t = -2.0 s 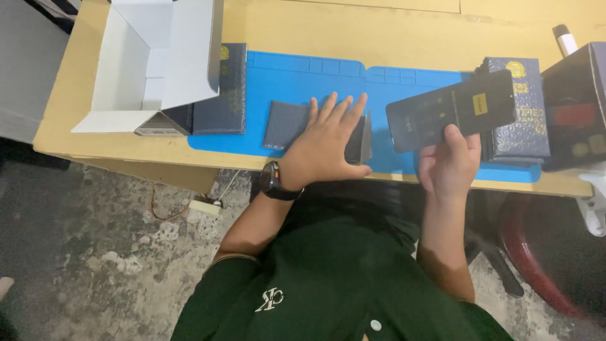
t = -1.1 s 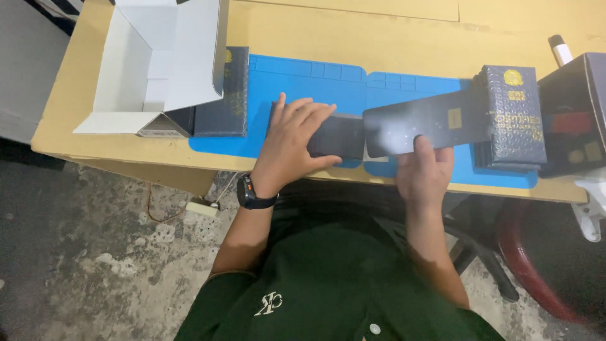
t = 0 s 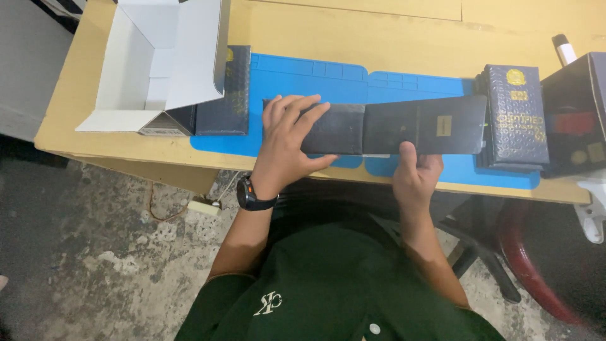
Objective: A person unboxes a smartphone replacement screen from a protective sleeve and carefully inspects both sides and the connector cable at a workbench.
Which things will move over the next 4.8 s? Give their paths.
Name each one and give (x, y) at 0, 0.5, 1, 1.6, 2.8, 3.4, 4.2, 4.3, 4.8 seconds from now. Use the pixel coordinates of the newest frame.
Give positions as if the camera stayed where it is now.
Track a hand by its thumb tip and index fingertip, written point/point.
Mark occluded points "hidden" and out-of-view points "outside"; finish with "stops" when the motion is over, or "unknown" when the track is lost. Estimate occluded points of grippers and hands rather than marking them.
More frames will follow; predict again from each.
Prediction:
black phone screen with yellow sticker: (424, 126) (391, 126) (370, 126) hidden hidden hidden hidden hidden hidden
navy bubble sleeve with gold print: (317, 128) (316, 127) (316, 127) (332, 133) (340, 167) (341, 169) (340, 179) stops
left hand: (336, 156)/(331, 105) (336, 152)/(325, 104) (337, 152)/(326, 105) (351, 161)/(341, 109) (348, 157)/(343, 119) (347, 154)/(352, 128) (343, 162)/(359, 152) (344, 164)/(360, 156) (342, 159)/(332, 148)
right hand: (409, 147)/(415, 127) (408, 152)/(445, 107) (376, 157)/(381, 120) (379, 156)/(382, 129) (379, 151)/(374, 142) (378, 155)/(375, 142) (368, 160)/(383, 122) (367, 158)/(382, 124) (381, 153)/(389, 125)

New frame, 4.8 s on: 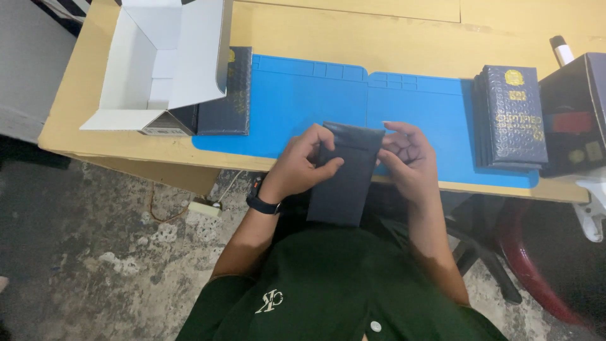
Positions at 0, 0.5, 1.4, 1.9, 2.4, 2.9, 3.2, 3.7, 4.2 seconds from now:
navy bubble sleeve with gold print: (344, 174) (337, 160) (535, 97) (519, 113) (528, 111) stops
navy bubble sleeve with gold print: (231, 95) (231, 95) (231, 95) (231, 95) (253, 105) (259, 100) (335, 131) (355, 154) (344, 120)
left hand: (343, 159)/(332, 148) (326, 154)/(309, 146) (352, 162)/(355, 160) (331, 159)/(332, 159) (265, 127)/(261, 112) (269, 126)/(245, 97) (324, 166)/(329, 124) (331, 169)/(344, 144) (304, 122)/(298, 88)
right hand: (381, 153)/(389, 125) (369, 207)/(326, 179) (495, 129)/(517, 112) (494, 146)/(523, 125) (410, 158)/(404, 159) (378, 153)/(375, 147) (382, 152)/(396, 99) (385, 156)/(389, 142) (379, 144)/(402, 98)

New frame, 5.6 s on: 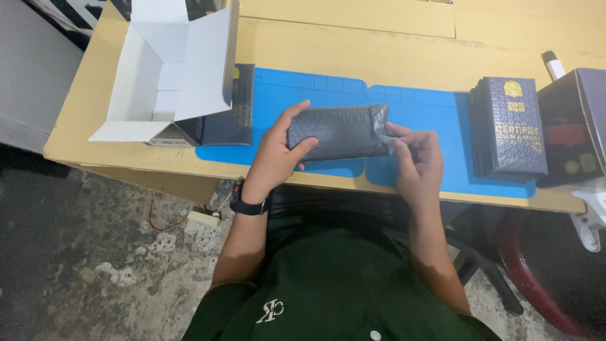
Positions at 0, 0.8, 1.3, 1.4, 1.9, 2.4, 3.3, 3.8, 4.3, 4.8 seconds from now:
navy bubble sleeve with gold print: (338, 134) (339, 139) (340, 139) (341, 139) (337, 135) (343, 143) (340, 143) (342, 142) (336, 134) (319, 117)
black phone screen with flex cable: hidden hidden hidden hidden hidden hidden hidden hidden (403, 142) (427, 130)
clear protective film with yellow sticker: hidden hidden hidden hidden hidden hidden hidden hidden (403, 142) (427, 130)
left hand: (315, 138)/(307, 102) (318, 144)/(317, 115) (317, 144)/(316, 115) (316, 144)/(315, 115) (305, 140)/(302, 107) (312, 148)/(310, 115) (312, 149)/(311, 118) (333, 171)/(309, 103) (320, 154)/(296, 96) (294, 134)/(269, 84)
right hand: (398, 139)/(401, 144) (377, 147)/(386, 149) (402, 137)/(405, 151) (409, 137)/(411, 150) (416, 140)/(417, 142) (420, 153)/(429, 142) (389, 146)/(393, 137) (385, 148)/(384, 148) (413, 151)/(414, 157) (470, 143)/(464, 148)

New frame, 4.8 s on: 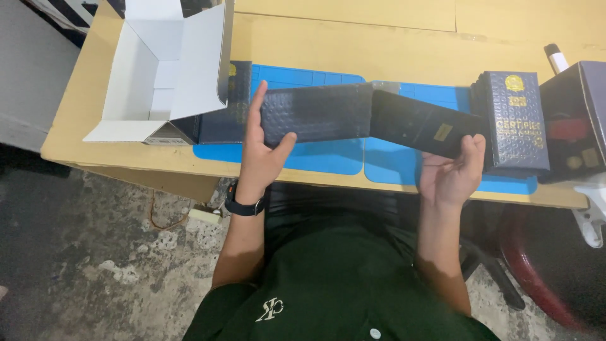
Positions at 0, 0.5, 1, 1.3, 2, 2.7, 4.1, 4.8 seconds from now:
navy bubble sleeve with gold print: (316, 114) (278, 99) (276, 97) (316, 113) (311, 128) (322, 119) stops
black phone screen with flex cable: (426, 126) (436, 119) (437, 125) (437, 137) (434, 123) (415, 139) (377, 127) (375, 128)
clear protective film with yellow sticker: (426, 126) (436, 119) (437, 125) (437, 137) (434, 123) (415, 139) (377, 127) (375, 128)
left hand: (291, 132)/(264, 81) (256, 123)/(243, 109) (253, 128)/(256, 122) (293, 139)/(301, 134) (290, 155)/(309, 146) (343, 153)/(349, 127) (333, 152)/(332, 138) (332, 155)/(329, 128)
right hand: (470, 139)/(464, 143) (482, 132)/(476, 133) (482, 134)/(475, 122) (477, 133)/(464, 117) (480, 136)/(469, 118) (469, 132)/(457, 125) (432, 137)/(435, 130) (426, 137)/(428, 140)

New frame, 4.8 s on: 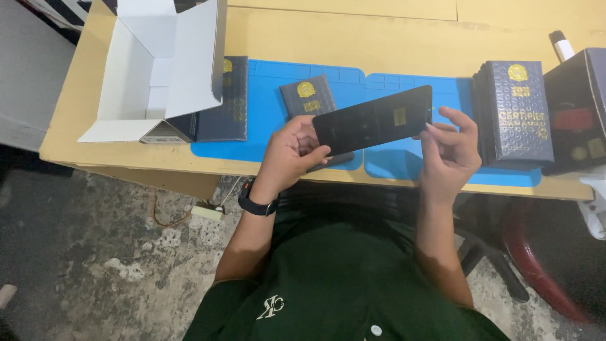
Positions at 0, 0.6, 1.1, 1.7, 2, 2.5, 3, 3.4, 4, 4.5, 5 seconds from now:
black phone screen with flex cable: (373, 121) (368, 117) (356, 112) (351, 115) (349, 115) (346, 115) (351, 116) (352, 117) (353, 116) (355, 121) (352, 125)
clear protective film with yellow sticker: (373, 121) (379, 121) (361, 135) (347, 157) (347, 156) (348, 156) (348, 154) (349, 152) (355, 128) stops
left hand: (330, 149)/(326, 122) (322, 142)/(318, 113) (303, 131)/(292, 99) (291, 127)/(286, 102) (293, 128)/(286, 101) (296, 131)/(286, 106) (295, 129)/(287, 105) (296, 128)/(291, 105) (299, 129)/(292, 102) (304, 136)/(294, 101) (301, 136)/(297, 107)
right hand: (425, 129)/(428, 132) (408, 146)/(412, 150) (396, 155)/(399, 159) (405, 154)/(404, 158) (405, 154)/(405, 158) (405, 151)/(403, 155) (406, 154)/(407, 157) (407, 152)/(408, 157) (413, 145)/(412, 148) (419, 142)/(419, 137) (413, 142)/(412, 139)

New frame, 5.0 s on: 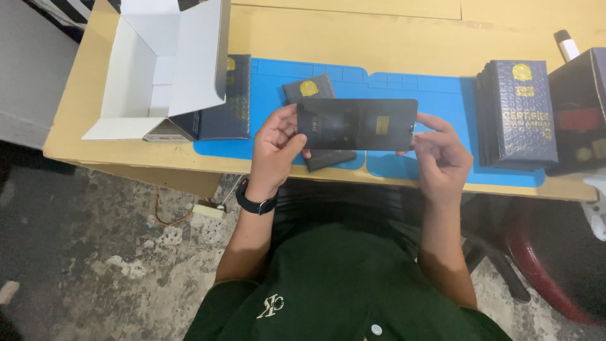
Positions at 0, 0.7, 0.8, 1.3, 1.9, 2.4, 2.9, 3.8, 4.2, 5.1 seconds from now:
black phone screen with flex cable: (356, 124) (354, 128) (353, 128) (352, 131) (354, 140) (358, 144) (361, 146) (361, 147) (360, 146) (354, 147)
clear protective film with yellow sticker: (357, 125) (354, 128) (353, 128) (352, 131) (354, 138) (358, 141) (361, 140) (361, 139) (360, 137) (355, 135)
left hand: (305, 135)/(301, 106) (298, 134)/(300, 107) (298, 135)/(299, 108) (296, 133)/(299, 112) (290, 123)/(298, 121) (296, 125)/(302, 127) (298, 127)/(305, 128) (301, 129)/(308, 129) stops
right hand: (418, 141)/(416, 139) (410, 147)/(411, 151) (410, 148)/(411, 151) (411, 149)/(412, 153) (417, 153)/(417, 157) (419, 149)/(417, 153) (424, 145)/(421, 148) (426, 144)/(424, 148) (427, 140)/(423, 144) (419, 136)/(417, 138)

